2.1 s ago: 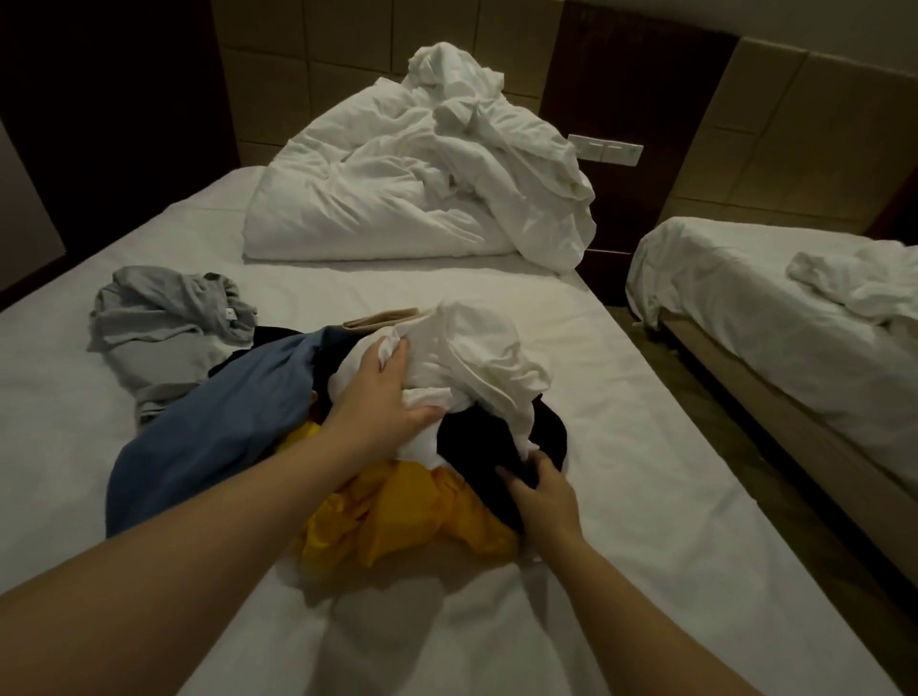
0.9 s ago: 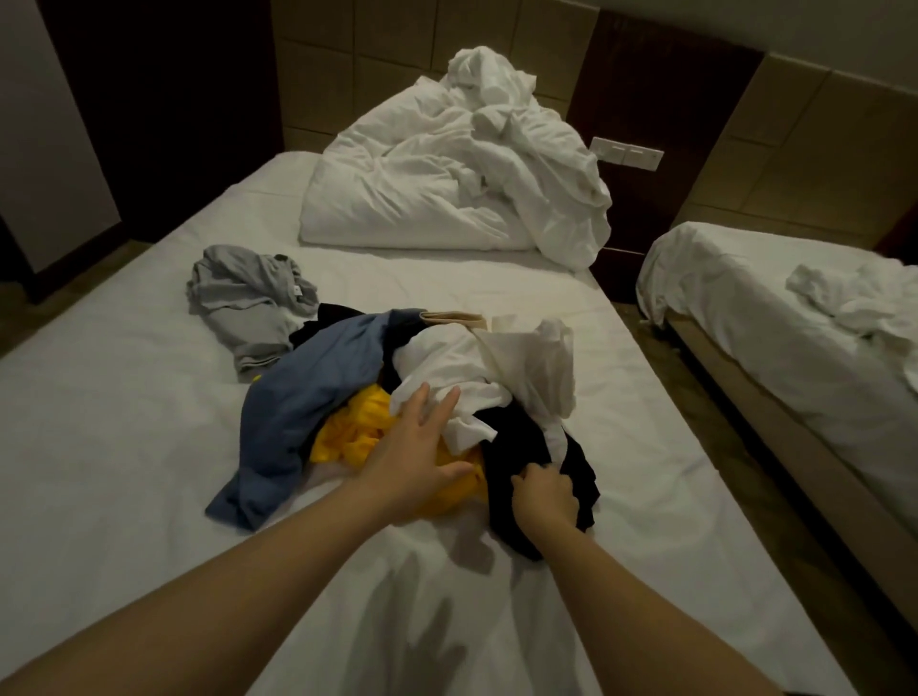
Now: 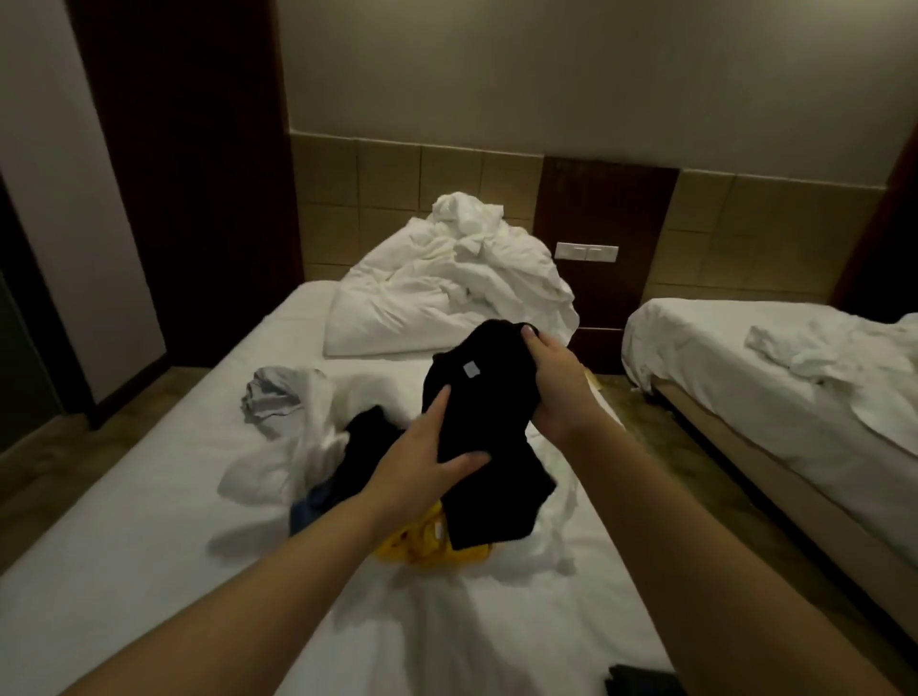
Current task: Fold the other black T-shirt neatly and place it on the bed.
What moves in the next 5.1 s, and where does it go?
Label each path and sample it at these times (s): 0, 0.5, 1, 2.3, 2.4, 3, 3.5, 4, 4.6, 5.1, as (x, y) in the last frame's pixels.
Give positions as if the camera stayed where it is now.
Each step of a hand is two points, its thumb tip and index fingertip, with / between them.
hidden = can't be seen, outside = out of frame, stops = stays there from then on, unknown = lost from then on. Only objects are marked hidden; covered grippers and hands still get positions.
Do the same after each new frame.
black T-shirt: (491, 423) (509, 461) outside hidden hidden hidden hidden hidden hidden hidden
left hand: (492, 447)/(456, 376) (436, 411)/(367, 322) (295, 512)/(289, 508) unknown
right hand: (518, 327)/(496, 329) (547, 226)/(514, 260) outside/(711, 532) unknown

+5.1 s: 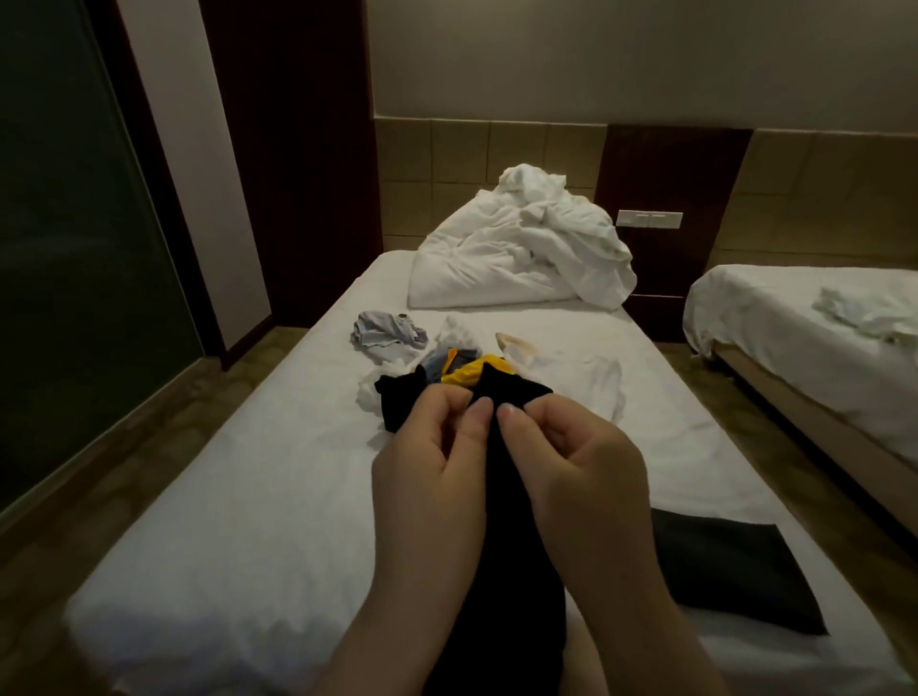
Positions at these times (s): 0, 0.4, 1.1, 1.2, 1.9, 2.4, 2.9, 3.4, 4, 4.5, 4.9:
black T-shirt: (505, 560) (504, 588) (499, 574) (494, 575) (473, 548) (482, 543) (524, 466) (579, 441) (536, 404) (537, 331) (554, 326)
left hand: (487, 392)/(495, 414) (478, 401)/(494, 421) (504, 398)/(514, 397) (532, 418)/(515, 393) (473, 437)/(501, 416) (483, 424)/(486, 415) (456, 416)/(461, 413) (479, 380)/(496, 380) (397, 212)/(418, 204) (376, 138)/(396, 136) (399, 164)/(416, 156)
right hand: (494, 401)/(500, 449) (497, 393)/(504, 461) (499, 402)/(478, 435) (501, 406)/(478, 444) (495, 423)/(491, 403) (490, 387)/(498, 384) (526, 198)/(492, 170) (655, 84)/(622, 91) (739, 171)/(735, 167) (777, 123)/(757, 135) (743, 78)/(731, 76)

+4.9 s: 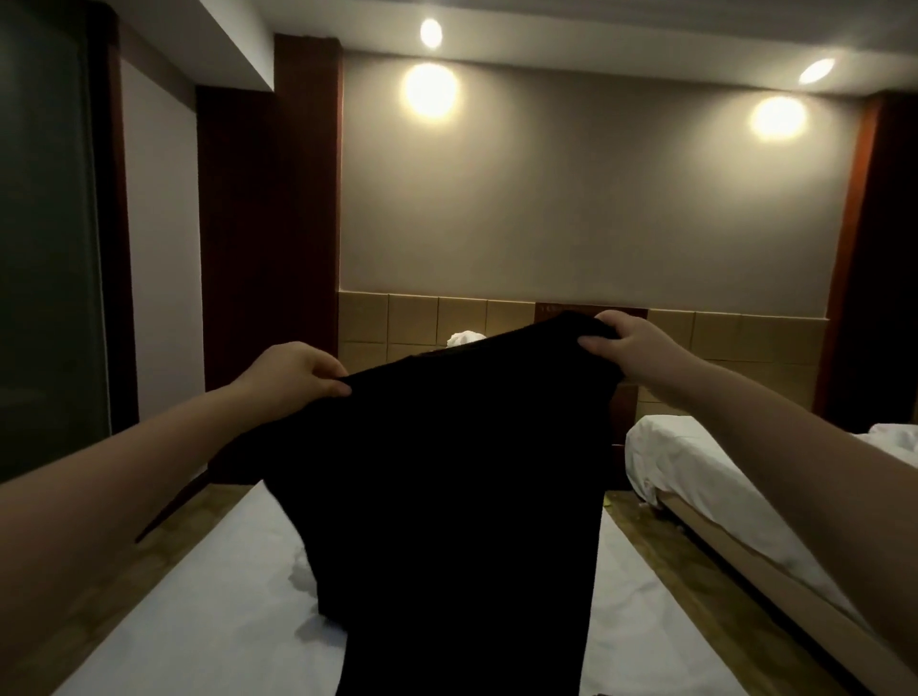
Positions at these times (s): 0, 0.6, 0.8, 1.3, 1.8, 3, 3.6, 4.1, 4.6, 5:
black T-shirt: (466, 509) (468, 454) (472, 435) (464, 423) (453, 440) (453, 468) (481, 551) (454, 540) (478, 483) (486, 386)
left hand: (346, 382)/(359, 377) (335, 339)/(347, 344) (354, 320)/(361, 321) (356, 299)/(358, 303) (345, 284)/(348, 286) (338, 296)/(338, 296) (360, 352)/(362, 350) (364, 370)/(369, 378) (398, 357)/(402, 359) (396, 323)/(401, 325)
right hand: (576, 336)/(570, 333) (536, 318)/(534, 305) (533, 277)/(533, 266) (547, 276)/(543, 261) (549, 279)/(552, 267) (557, 292)/(562, 284) (582, 337)/(589, 329) (580, 369)/(576, 359) (536, 332)/(543, 335) (551, 295)/(550, 294)

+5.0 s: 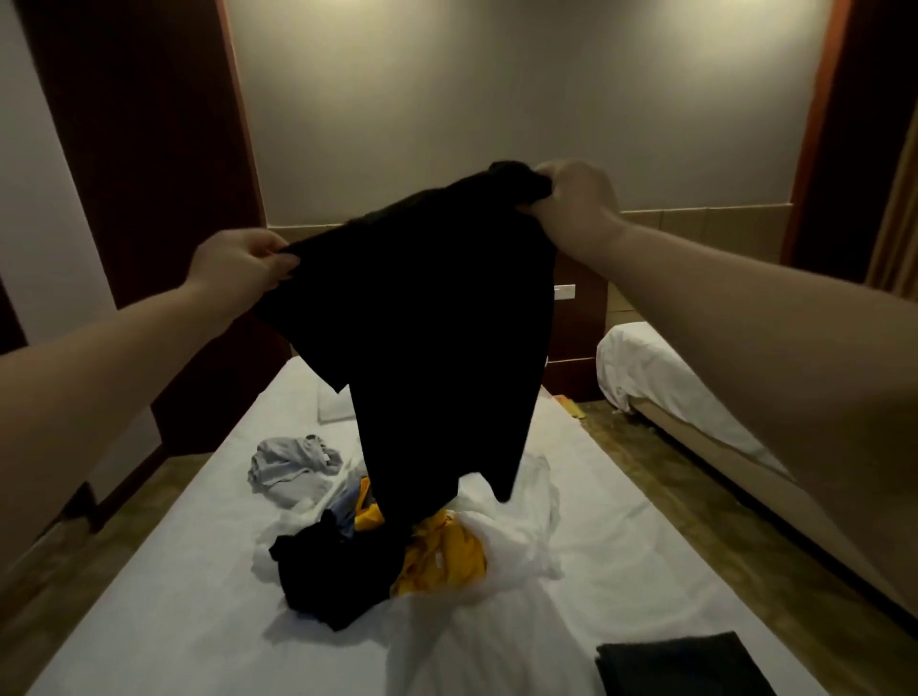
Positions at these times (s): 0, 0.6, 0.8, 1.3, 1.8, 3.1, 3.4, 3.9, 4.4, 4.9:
black T-shirt: (442, 337) outside outside outside outside outside outside outside outside outside
left hand: (299, 262)/(305, 264) outside outside unknown
right hand: (520, 195)/(517, 194) outside outside unknown

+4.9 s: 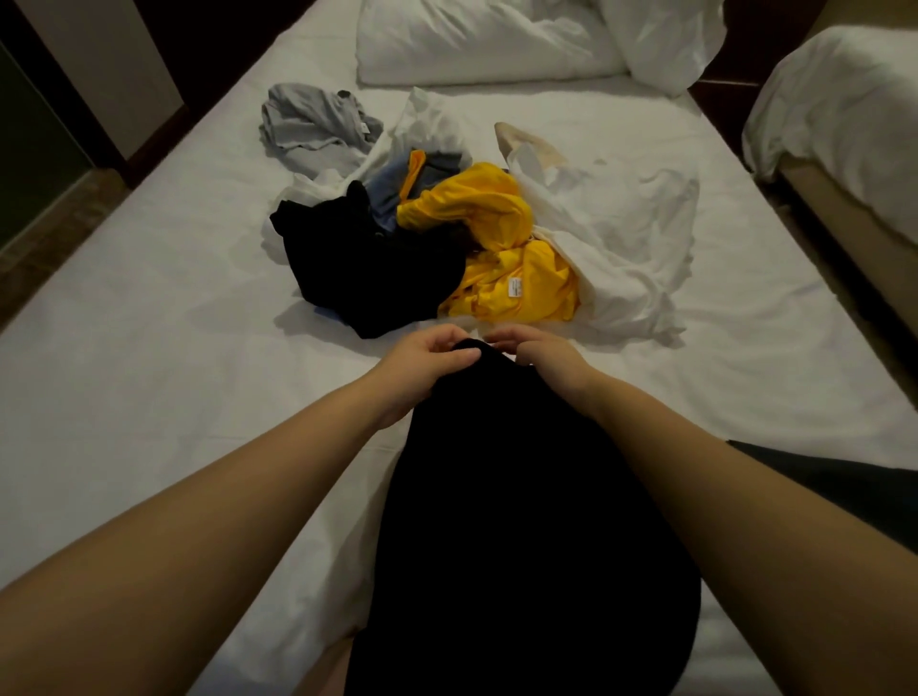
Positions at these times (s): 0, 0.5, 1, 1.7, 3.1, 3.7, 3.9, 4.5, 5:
black T-shirt: (524, 531) (525, 533) (525, 544) (526, 540) (522, 561) (518, 576) (524, 570) (543, 536) (528, 512)
left hand: (474, 355)/(481, 352) (462, 341)/(470, 341) (488, 360)/(483, 349) (454, 332)/(470, 335) (442, 336)/(448, 345) (498, 390)/(508, 388) (500, 375)/(503, 377) (459, 291)/(457, 279) (462, 290)/(480, 274)
right hand: (515, 362)/(479, 341) (475, 364)/(473, 350) (481, 331)/(472, 334) (534, 396)/(533, 391) (621, 409)/(618, 411) (672, 464)/(650, 461) (672, 445)/(652, 438) (699, 364)/(675, 350) (699, 386)/(705, 378)

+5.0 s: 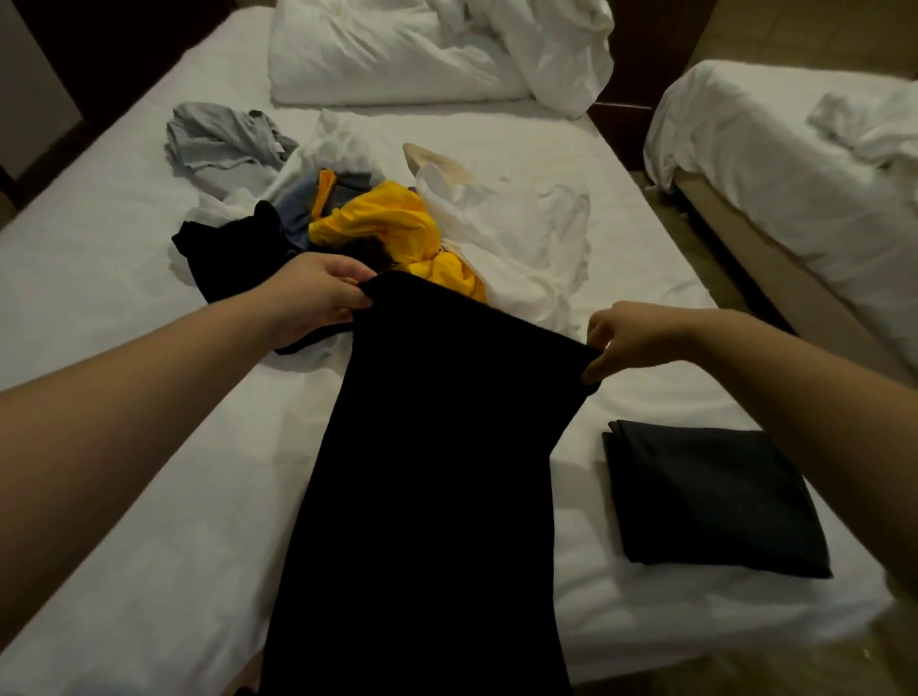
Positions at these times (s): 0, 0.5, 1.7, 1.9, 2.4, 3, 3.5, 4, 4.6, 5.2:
black T-shirt: (438, 502) (440, 505) (448, 469) (449, 465) (448, 485) (448, 510) (441, 533) (443, 568) outside outside
left hand: (365, 302)/(380, 286) (345, 328)/(373, 307) (373, 288)/(370, 276) (376, 302)/(372, 286) (368, 398)/(361, 404) (351, 429)/(351, 440) (354, 450)/(351, 452) (327, 482)/(358, 503) outside outside
right hand: (579, 374)/(584, 367) (556, 336)/(572, 349) (530, 316)/(536, 298) (524, 327)/(534, 320) (520, 379)/(527, 388) (531, 383)/(535, 402) (528, 449)/(542, 442) (544, 496)/(558, 468) outside outside

